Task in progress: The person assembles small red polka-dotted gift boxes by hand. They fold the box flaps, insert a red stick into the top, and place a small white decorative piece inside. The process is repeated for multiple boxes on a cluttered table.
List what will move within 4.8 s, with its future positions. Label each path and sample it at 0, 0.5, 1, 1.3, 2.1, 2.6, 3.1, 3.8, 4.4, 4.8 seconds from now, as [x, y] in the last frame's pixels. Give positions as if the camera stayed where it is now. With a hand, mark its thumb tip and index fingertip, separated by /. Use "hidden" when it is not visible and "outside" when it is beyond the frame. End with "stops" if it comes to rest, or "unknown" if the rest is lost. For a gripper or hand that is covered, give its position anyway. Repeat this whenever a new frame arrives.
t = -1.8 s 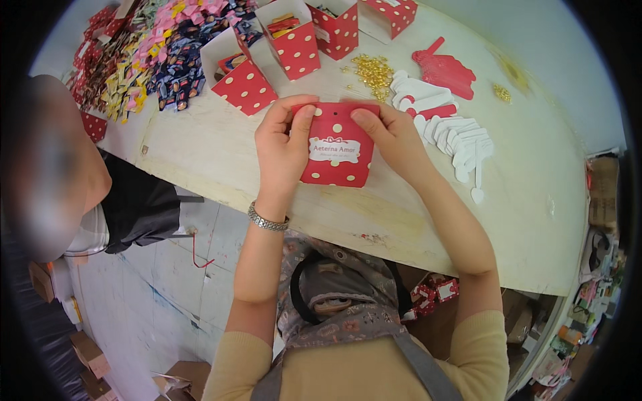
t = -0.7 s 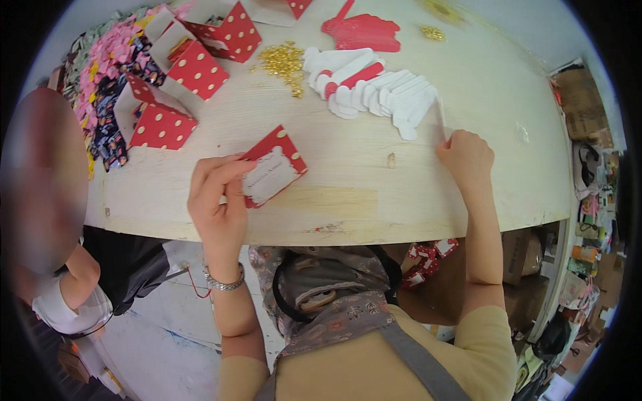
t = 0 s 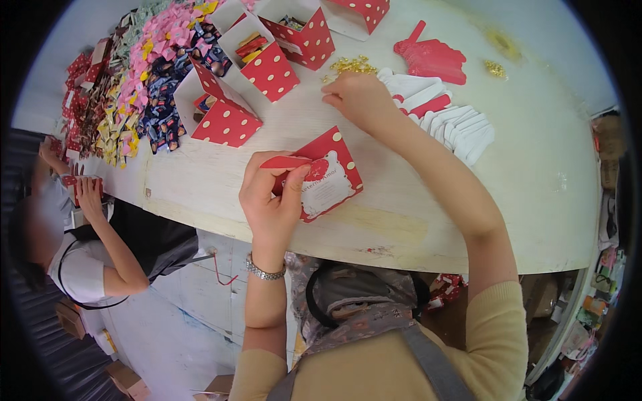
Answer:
red polka-dot gift box: [321, 175] [329, 171] [333, 170] [338, 171] [335, 169] [337, 173] [336, 175] [316, 188] [321, 175] [318, 177]
red and white heart-tipped paper strip: [294, 163] [312, 168] [341, 192] [346, 195] [335, 185] [333, 194] [331, 196] [311, 166] [306, 196] [305, 201]
left hand: [306, 163]/[300, 162] [313, 172]/[309, 168] [323, 181]/[322, 173] [328, 184]/[321, 179] [321, 179]/[315, 177] [326, 193]/[324, 188] [335, 202]/[320, 188] [289, 186]/[308, 155] [298, 196]/[296, 185] [299, 206]/[301, 195]
right hand: [332, 96]/[332, 92] [340, 196]/[338, 188] [345, 196]/[342, 186] [347, 195]/[344, 185] [343, 197]/[340, 189] [346, 204]/[340, 193] [354, 201]/[345, 188] [332, 203]/[339, 188] [335, 207]/[338, 195] [330, 208]/[338, 190]

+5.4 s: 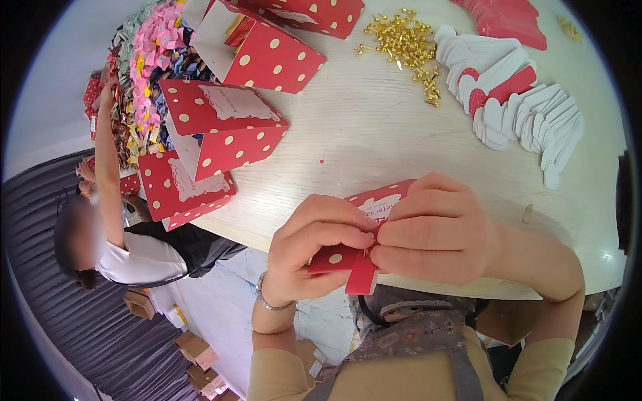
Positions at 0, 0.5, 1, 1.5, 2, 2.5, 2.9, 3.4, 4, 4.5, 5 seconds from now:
red polka-dot gift box: [366, 221] [363, 229] [367, 252] [380, 251] [386, 246] [385, 250] [383, 253] [377, 310] hidden hidden hidden
red polka-dot gift box: [187, 188] [187, 188] [187, 188] [187, 188] [187, 188] [187, 188] [187, 188] [187, 188] [251, 266] [379, 236] [385, 220]
red and white heart-tipped paper strip: [362, 274] [364, 258] [371, 236] [378, 219] [395, 220] [383, 234] [383, 243] [373, 298] hidden hidden hidden
small gold split pin: [367, 253] [368, 245] [378, 244] [384, 233] [386, 223] hidden hidden hidden hidden hidden hidden
left hand: [364, 263]/[365, 240] [360, 247]/[355, 235] [375, 242]/[359, 228] [378, 232]/[359, 225] [387, 231]/[376, 223] [384, 230]/[369, 221] [383, 235]/[367, 232] [317, 271]/[273, 245] [291, 269]/[233, 273] [340, 280]/[324, 217] [340, 199]/[331, 182]
right hand: [394, 258]/[389, 252] [381, 258]/[368, 231] [388, 252]/[372, 239] [399, 239]/[397, 228] [406, 235]/[397, 231] [389, 244]/[390, 246] [390, 257]/[391, 256] [404, 311]/[385, 289] [367, 274]/[348, 207] [399, 254]/[429, 209] [416, 197]/[427, 153]

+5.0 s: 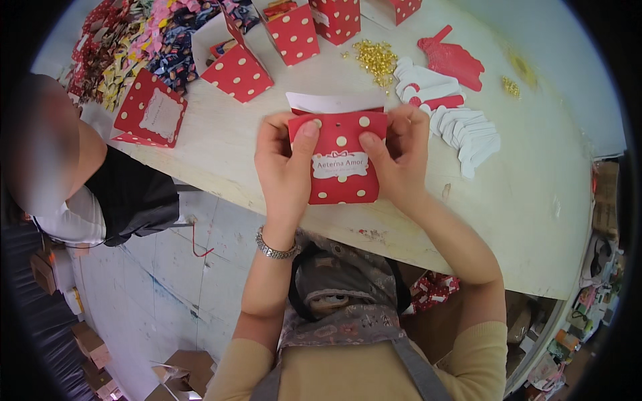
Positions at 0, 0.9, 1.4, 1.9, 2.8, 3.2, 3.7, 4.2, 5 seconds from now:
red polka-dot gift box: [338, 152] [343, 156] [354, 129] [334, 145] [330, 153] [334, 146] [336, 143] [338, 129] [331, 130]
red and white heart-tipped paper strip: [481, 156] [481, 156] [481, 156] [486, 155] [307, 102] [293, 128] [305, 128] [337, 155] [325, 148]
left hand: [313, 120]/[306, 113] [319, 112]/[310, 78] [342, 159]/[325, 116] [303, 133]/[297, 117] [309, 140]/[312, 136] [313, 147]/[288, 139] [318, 143]/[310, 134] [318, 145]/[318, 141] [327, 160]/[317, 147]
right hand: [368, 133]/[380, 108] [375, 131]/[364, 123] [348, 167]/[357, 128] [468, 176]/[476, 172] [344, 142]/[339, 140] [378, 123]/[379, 118] [393, 120]/[392, 112] [342, 159]/[342, 145] [351, 164]/[346, 146]

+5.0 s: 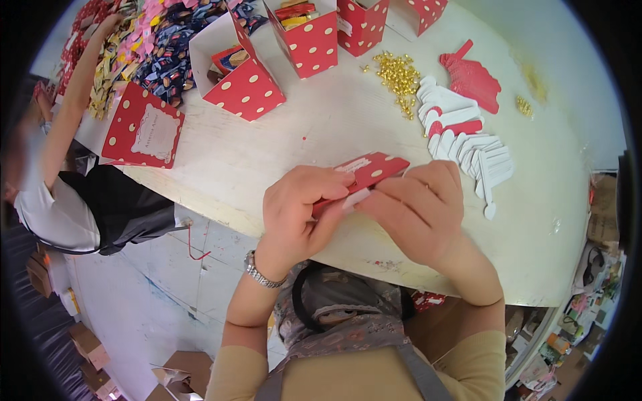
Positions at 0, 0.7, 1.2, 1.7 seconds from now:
red polka-dot gift box: [361, 175] [343, 185] [348, 174] [349, 169]
red and white heart-tipped paper strip: [355, 198] [366, 145] [374, 172] [371, 170]
left hand: [350, 199]/[342, 190] [315, 178]/[344, 146] [324, 192]/[324, 177] [329, 202]/[340, 180]
right hand: [377, 209]/[376, 194] [360, 212]/[372, 194] stops

